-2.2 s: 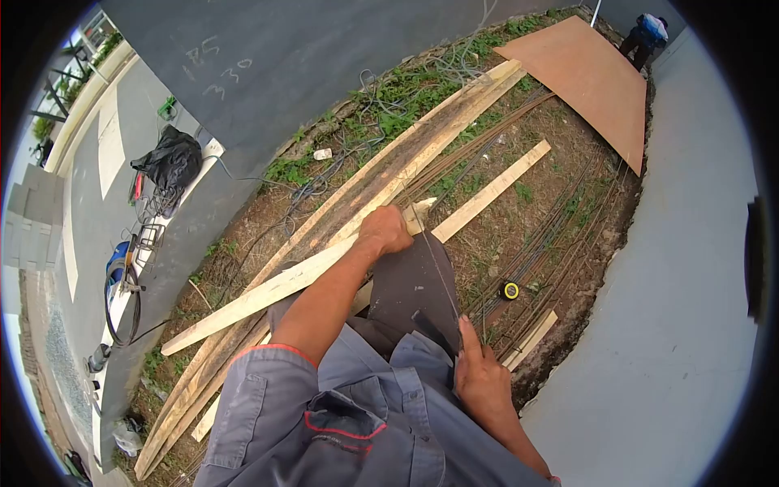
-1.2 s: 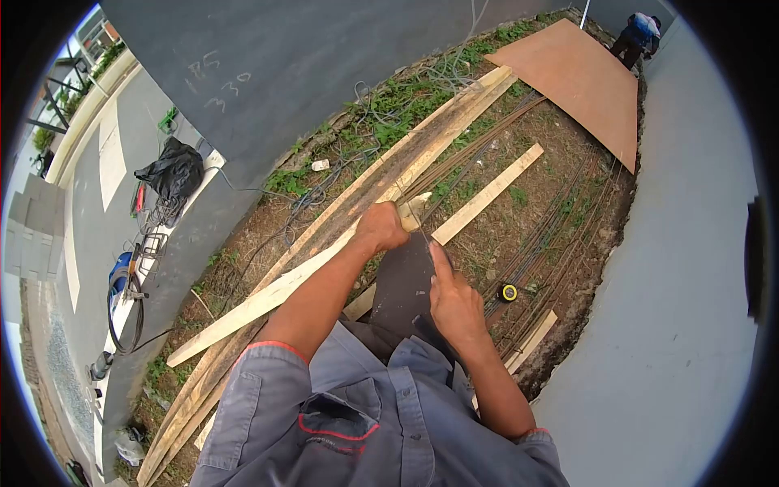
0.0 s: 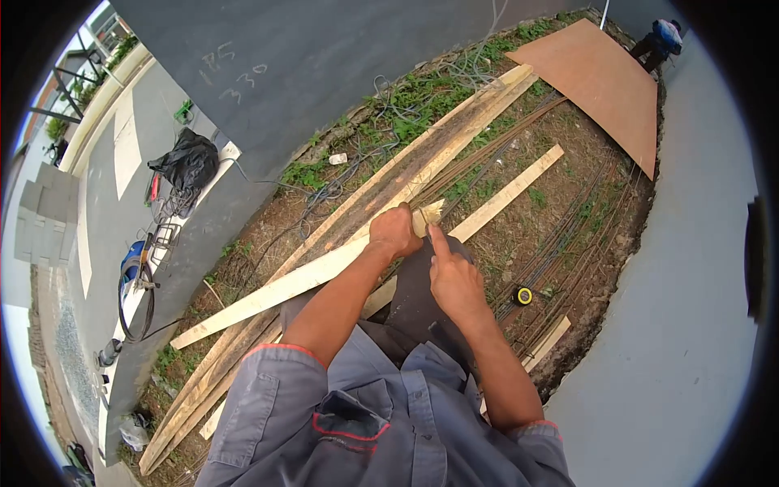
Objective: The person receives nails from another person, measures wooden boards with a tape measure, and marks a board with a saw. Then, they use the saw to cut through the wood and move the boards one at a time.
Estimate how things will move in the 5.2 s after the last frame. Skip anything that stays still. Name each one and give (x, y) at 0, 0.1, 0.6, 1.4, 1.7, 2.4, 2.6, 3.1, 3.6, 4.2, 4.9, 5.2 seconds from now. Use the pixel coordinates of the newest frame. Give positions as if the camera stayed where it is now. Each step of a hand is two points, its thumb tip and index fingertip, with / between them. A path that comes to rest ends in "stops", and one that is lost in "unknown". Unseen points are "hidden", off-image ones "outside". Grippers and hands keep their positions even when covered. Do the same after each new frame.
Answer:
hand saw: (425, 219) (427, 234) (413, 219) (418, 209) (430, 236) (430, 264) (398, 211) (406, 229) (434, 266) (406, 218) (422, 241) (436, 275)
pale wooden board: (310, 275) (307, 277) (287, 243) (309, 270) (306, 274) (295, 285) (291, 283) (292, 281) (303, 275) stops
left hand: (420, 238)/(401, 220) (415, 238)/(397, 221) (380, 198)/(366, 178) (409, 229)/(399, 217) (407, 229)/(397, 219) (404, 241)/(396, 233) (401, 234)/(389, 221) (396, 235)/(387, 221) (399, 235)/(389, 223) (395, 240)/(385, 228) (400, 235)/(389, 222) (396, 237)/(385, 228)
right hand: (440, 271)/(442, 236) (445, 285)/(447, 247) (439, 295)/(438, 249) (441, 272)/(443, 235) (458, 304)/(459, 263) (469, 334)/(466, 294) (431, 275)/(428, 236) (444, 292)/(439, 252) (461, 334)/(462, 293) (428, 271)/(425, 238) (443, 301)/(446, 263) (459, 342)/(462, 304)

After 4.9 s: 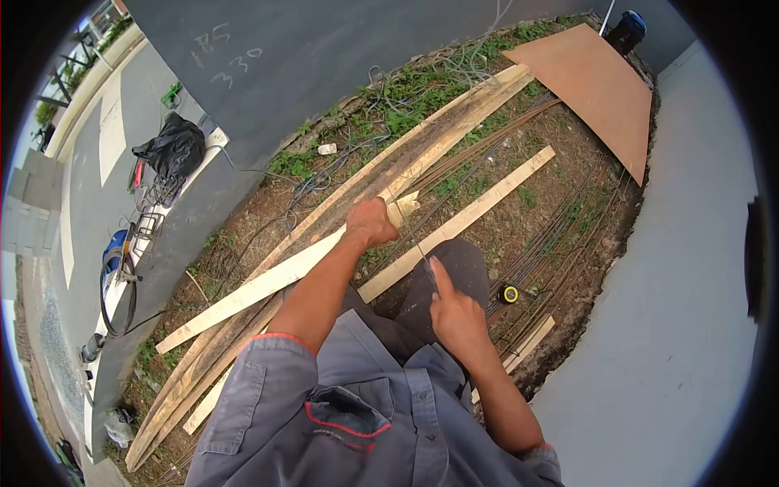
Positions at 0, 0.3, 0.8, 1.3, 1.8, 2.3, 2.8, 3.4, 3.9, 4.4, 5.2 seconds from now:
hand saw: (416, 240) (430, 275) (412, 238) (392, 210) (407, 238) (420, 265) (407, 240) (398, 227) (420, 266) (408, 244) (409, 246)
pale wooden board: (290, 270) (290, 273) (284, 268) (280, 271) (280, 267) (280, 268) (281, 269) (277, 271) stops
left hand: (392, 232)/(380, 217) (387, 233)/(376, 224) (384, 224)/(372, 210) (380, 232)/(366, 218) (381, 229)/(367, 219) (379, 225)/(366, 210) (381, 232)/(367, 214) (377, 232)/(362, 221) (372, 220)/(358, 210) (375, 217)/(360, 203) (375, 221)/(362, 210)
right hand: (436, 301)/(440, 263) (452, 343)/(456, 305) (434, 291)/(435, 253) (409, 257)/(409, 221) (430, 299)/(431, 257) (446, 328)/(447, 285) (431, 306)/(432, 266) (418, 285)/(416, 244) (448, 343)/(452, 298) (435, 311)/(433, 270) (431, 310)/(435, 272)

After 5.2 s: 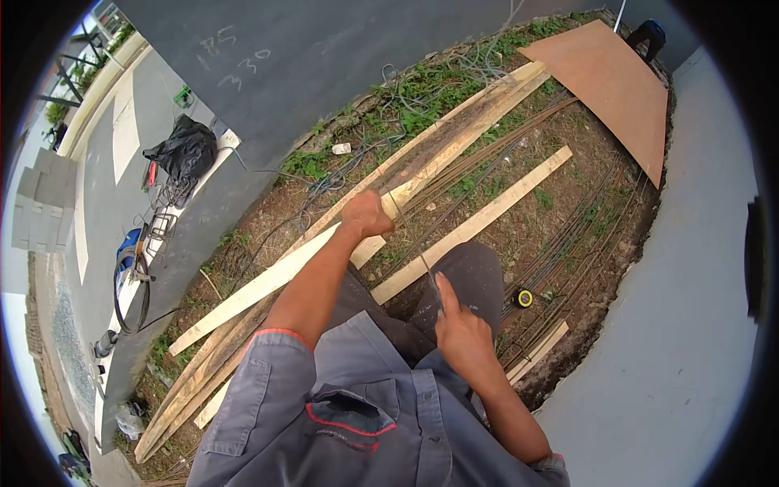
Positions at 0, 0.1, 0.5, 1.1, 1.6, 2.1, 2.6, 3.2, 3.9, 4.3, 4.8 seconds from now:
hand saw: (421, 252) (399, 211) (398, 212) (423, 267) (425, 265) (409, 231) (391, 215) (424, 272) (399, 240) (400, 236) (419, 274)
left hand: (388, 224)/(375, 212) (387, 230)/(374, 215) (382, 228)/(370, 216) (383, 227)/(369, 212) (389, 233)/(374, 218) (389, 233)/(375, 217) (376, 224)/(363, 211) (378, 227)/(363, 208) (373, 227)/(357, 207) (380, 241)/(365, 220) (373, 226)/(359, 209)
right hand: (442, 318)/(447, 280) (412, 252)/(413, 216) (416, 258)/(416, 221) (451, 342)/(456, 301) (450, 337)/(454, 295) (426, 282)/(429, 244) (411, 260)/(410, 226) (454, 351)/(457, 307) (423, 300)/(425, 258) (418, 291)/(422, 252) (444, 340)/(449, 297)

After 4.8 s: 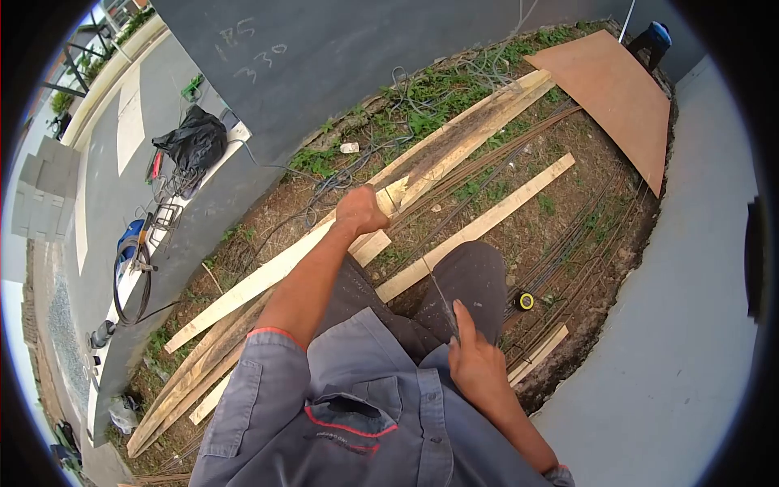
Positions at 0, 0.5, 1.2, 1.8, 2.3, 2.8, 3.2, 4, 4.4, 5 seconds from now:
hand saw: (430, 269) (427, 266) (432, 274) (404, 226) (406, 232) (474, 213) (573, 285) (508, 269) stops
pale wooden board: (282, 264) (285, 267) (281, 270) (285, 276) (285, 274) (266, 266) (266, 253) (295, 268) (270, 280) (282, 274)
left hand: (383, 223)/(369, 206) (387, 230)/(374, 211) (385, 229)/(371, 207) (388, 239)/(375, 215) (386, 240)/(374, 215) (373, 216)/(359, 190) (364, 206)/(358, 177) (370, 241)/(369, 212) (363, 235)/(361, 212) (278, 361)/(273, 359)
right hand: (452, 335)/(458, 293) (449, 333)/(460, 294) (450, 327)/(461, 293) (426, 267)/(432, 245) (431, 283)/(437, 261) (499, 292)/(512, 260) (557, 330)/(575, 309) (551, 323)/(567, 311) (447, 284)/(455, 253) (387, 218)/(376, 197)

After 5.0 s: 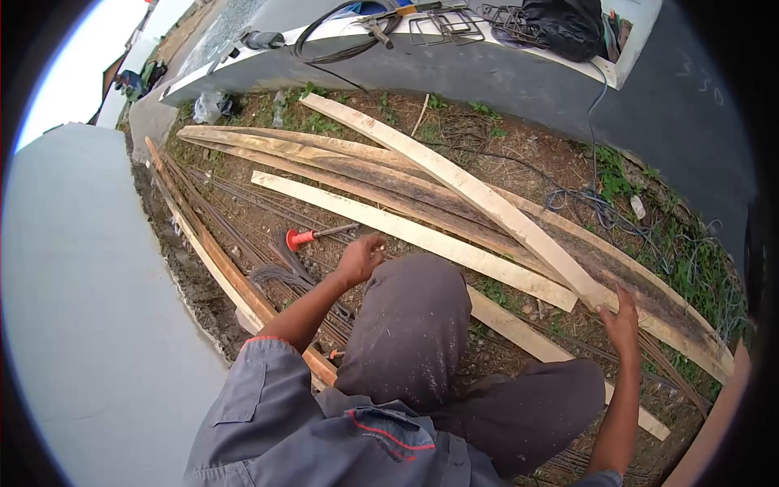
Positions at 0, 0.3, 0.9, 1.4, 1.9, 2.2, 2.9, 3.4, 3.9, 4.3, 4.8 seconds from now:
pale wooden board: (475, 191) (464, 189) (503, 248) (445, 231) (403, 229) stops
left hand: (384, 252)/(382, 243) (409, 256)/(418, 223) (440, 217)/(458, 193) (370, 218)/(371, 194) (378, 206)/(375, 185) (416, 217)/(416, 201) (457, 221)/(457, 192) (582, 402)/(652, 393) (565, 348)/(633, 321) (579, 319)/(600, 290) (585, 159)/(570, 127)
right hand: (600, 307)/(616, 281) (575, 308)/(587, 283) (573, 339)/(588, 311) (553, 370)/(580, 348) (552, 366)/(569, 357) (528, 364)/(553, 336) (597, 334)/(612, 321) (596, 263)/(607, 251) (589, 275)/(595, 264) (598, 276)/(604, 276) (686, 239)/(682, 227)

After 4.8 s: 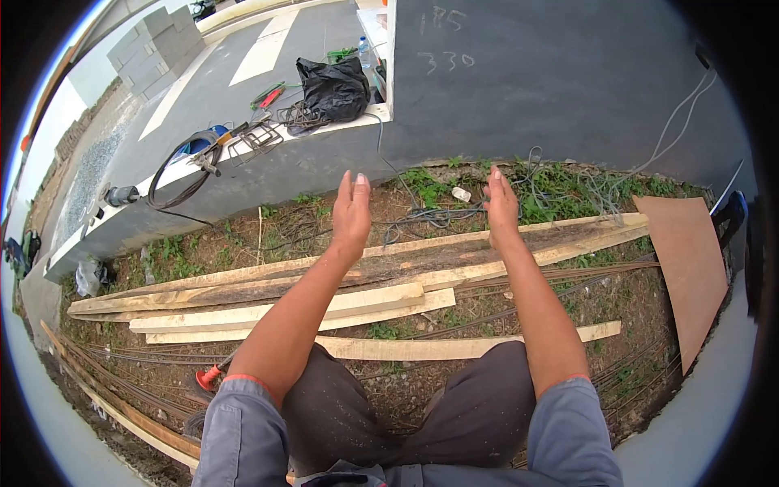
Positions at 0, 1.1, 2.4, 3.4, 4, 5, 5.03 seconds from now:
pale wooden board with a ragged end: (463, 348) (463, 348) (454, 350) (424, 298) (451, 261) (469, 271) (469, 262)
left hand: (372, 181)/(357, 169) (520, 416)/(567, 299) (320, 358)/(330, 330) (306, 314)/(290, 303) (234, 153)/(250, 151) (195, 49)/(212, 42) (193, 32)/(211, 26)
right hand: (488, 173)/(486, 172) (441, 229)/(447, 217) (477, 363)/(483, 336) (481, 336)/(495, 303) (538, 312)/(552, 285) (521, 343)/(534, 324) (523, 343)/(537, 323)

